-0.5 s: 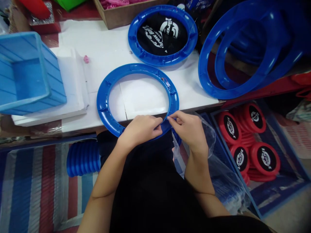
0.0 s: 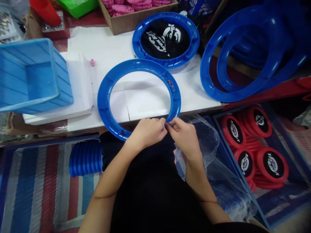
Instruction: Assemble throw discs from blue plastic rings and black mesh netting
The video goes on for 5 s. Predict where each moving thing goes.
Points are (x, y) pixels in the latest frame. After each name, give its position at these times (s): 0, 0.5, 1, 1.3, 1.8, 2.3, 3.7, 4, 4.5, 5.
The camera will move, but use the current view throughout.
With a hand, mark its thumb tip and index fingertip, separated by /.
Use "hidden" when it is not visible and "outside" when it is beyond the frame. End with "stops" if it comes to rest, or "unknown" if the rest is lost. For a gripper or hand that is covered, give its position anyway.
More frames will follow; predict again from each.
left hand: (163, 126)/(161, 127) (160, 128)/(159, 130) (160, 130)/(155, 131) (162, 124)/(160, 126) (161, 125)/(158, 128) (161, 127)/(156, 129) (163, 124)/(160, 129) stops
right hand: (167, 124)/(171, 130) (170, 119)/(170, 122) (168, 123)/(166, 127) (168, 123)/(166, 128) (171, 115)/(168, 117) (171, 119)/(168, 125) (172, 115)/(172, 118) (171, 118)/(172, 120) (172, 115)/(172, 118) (171, 117)/(171, 119)

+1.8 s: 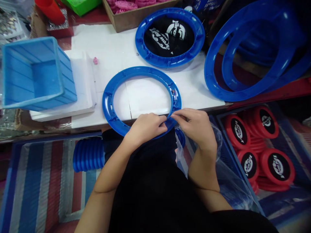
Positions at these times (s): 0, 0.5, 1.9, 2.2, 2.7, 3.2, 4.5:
left hand: (162, 125)/(160, 128) (163, 126)/(158, 129) (165, 124)/(161, 128) (165, 124)/(161, 128) (164, 126)/(162, 128) (164, 126)/(161, 129) (166, 120)/(166, 121)
right hand: (173, 115)/(170, 117) (172, 119)/(170, 124) (174, 115)/(174, 117) (173, 118)/(174, 119) (174, 114)/(173, 118) (173, 117)/(173, 118) (177, 119)/(178, 122)

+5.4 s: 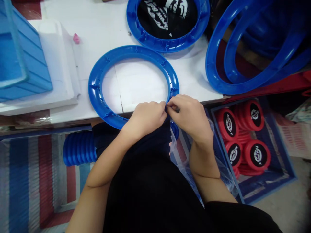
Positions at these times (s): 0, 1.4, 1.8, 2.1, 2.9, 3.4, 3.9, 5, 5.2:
blue plastic ring: (134, 89) (134, 90) (135, 90) (134, 89) (136, 88) (137, 86) (143, 87) stops
left hand: (161, 111)/(159, 111) (162, 111)/(160, 116) (161, 120)/(161, 118) (162, 117)/(159, 117) (161, 116)/(162, 119) (164, 115)/(161, 120) (165, 118)/(161, 123) (166, 115)/(156, 124) (167, 116)/(157, 122)
right hand: (170, 107)/(169, 111) (168, 112)/(161, 116) (169, 116)/(161, 118) (169, 114)/(161, 116) (163, 113)/(163, 117) (169, 111)/(164, 114) (171, 117)/(168, 118) (171, 114)/(168, 118) (172, 113)/(172, 113)

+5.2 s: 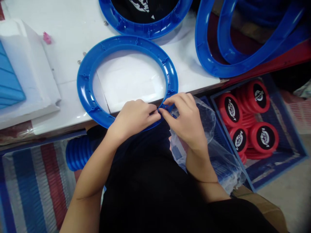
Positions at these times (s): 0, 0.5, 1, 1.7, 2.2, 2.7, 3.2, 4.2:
blue plastic ring: (127, 84) (128, 83) (129, 81) (129, 84) (130, 84) (130, 88) (132, 92) (149, 104)
left hand: (158, 111)/(149, 119) (155, 114)/(151, 119) (156, 113)/(152, 118) (155, 115)/(149, 121) (156, 111)/(151, 119) (157, 112)/(156, 112) (82, 120)/(81, 127) (142, 136)/(138, 118)
right hand: (163, 107)/(162, 107) (159, 111)/(156, 113) (161, 109)/(157, 110) (162, 114)/(157, 114) (169, 117)/(167, 111) (169, 116)/(170, 109) (151, 128)/(148, 136) (195, 60)/(206, 38)

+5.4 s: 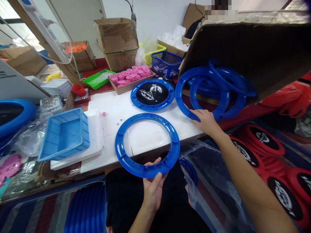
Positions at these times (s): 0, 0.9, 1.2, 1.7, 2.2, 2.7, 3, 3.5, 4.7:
black mesh net with white logo: (152, 94) (152, 95) (152, 95) (163, 87) (186, 145) (151, 120) (156, 141) (155, 142) (144, 144)
left hand: (158, 172)/(151, 165) (135, 171)/(132, 161) (149, 178)/(147, 169) (180, 211)/(178, 189) (154, 132)/(150, 122) (141, 128)/(145, 127) (152, 155)/(148, 158) (138, 133)/(143, 132) (139, 149)/(137, 135)
right hand: (191, 119)/(189, 111) (161, 99)/(160, 100) (151, 87)/(150, 88) (172, 69)/(171, 76) (157, 121)/(151, 117) (157, 122)/(154, 122) (162, 147)/(162, 148) (164, 141)/(158, 139) (149, 138)/(145, 134)

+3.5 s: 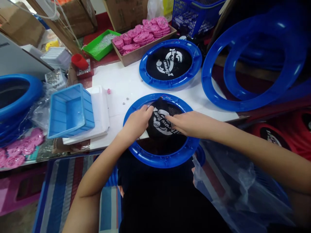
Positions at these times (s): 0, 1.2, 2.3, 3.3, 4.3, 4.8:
black mesh net with white logo: (164, 124) (151, 125) (159, 130) (156, 121) stops
left hand: (145, 115)/(152, 113) (146, 132)/(145, 117) (143, 109)/(144, 113) (145, 99)/(151, 97) (140, 101)/(149, 95) (140, 102)/(150, 96)
right hand: (176, 126)/(168, 123) (158, 121)/(154, 115) (160, 105)/(158, 107) (158, 96)/(157, 99) (159, 94)/(156, 98) (159, 93)/(155, 96)

